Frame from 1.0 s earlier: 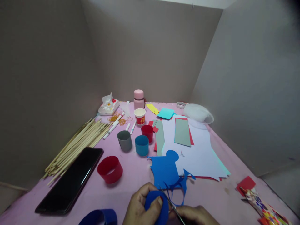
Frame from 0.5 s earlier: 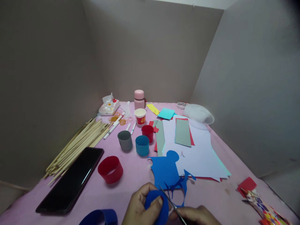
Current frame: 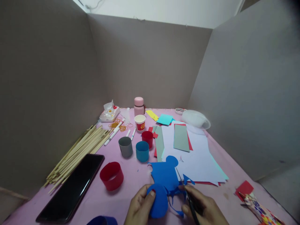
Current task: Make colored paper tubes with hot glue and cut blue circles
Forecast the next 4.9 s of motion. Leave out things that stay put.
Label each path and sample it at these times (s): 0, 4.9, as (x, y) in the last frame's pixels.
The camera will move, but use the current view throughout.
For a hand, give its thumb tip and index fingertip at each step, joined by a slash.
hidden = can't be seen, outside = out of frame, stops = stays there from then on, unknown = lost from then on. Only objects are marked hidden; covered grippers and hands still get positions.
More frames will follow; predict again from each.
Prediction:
black-handled scissors: (188, 197) outside
blue paper circle: (158, 201) outside
dark blue paper tube: (102, 222) (165, 219)
thin blue paper offcut: (178, 194) (211, 153)
right hand: (182, 200)/(177, 185) outside/(158, 220)

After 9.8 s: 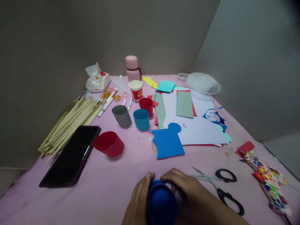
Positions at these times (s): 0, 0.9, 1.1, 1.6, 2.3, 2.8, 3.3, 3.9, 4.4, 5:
blue paper circle: (161, 198) (161, 198) (161, 198) (161, 198) (159, 195) (168, 189) (166, 188) (165, 192) (171, 202) (176, 203)
dark blue paper tube: (162, 203) (164, 208) (163, 206) (162, 202) (134, 180) (141, 182) (159, 179) (157, 174) (161, 183) (163, 184)
left hand: (155, 204)/(148, 177) (163, 215)/(159, 189) (162, 212)/(158, 186) unknown
right hand: (176, 202)/(159, 188) (169, 218)/(159, 188) (169, 216)/(159, 190) (174, 211)/(159, 187) (169, 224)/(159, 189) (176, 179)/(175, 195) (184, 180)/(183, 189) (182, 183)/(186, 195) (181, 190)/(187, 196) (186, 187)/(186, 188)

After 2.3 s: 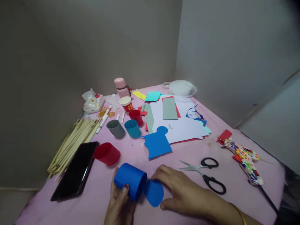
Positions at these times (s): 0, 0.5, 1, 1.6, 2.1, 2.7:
blue paper circle: (154, 193) (159, 183) (156, 181) (155, 185) (160, 192) (163, 192)
dark blue paper tube: (130, 181) (135, 181) (149, 175) (148, 172) (151, 178) (152, 178)
left hand: (129, 181)/(120, 168) (131, 180)/(133, 174) (149, 178)/(153, 174) (148, 178)/(153, 174) (151, 177)/(157, 176) (153, 177)/(161, 174)
right hand: (162, 213)/(151, 184) (160, 171)/(162, 185) (163, 170)/(166, 178) (163, 172)/(168, 182) (163, 178)/(169, 183) (165, 174)/(167, 176)

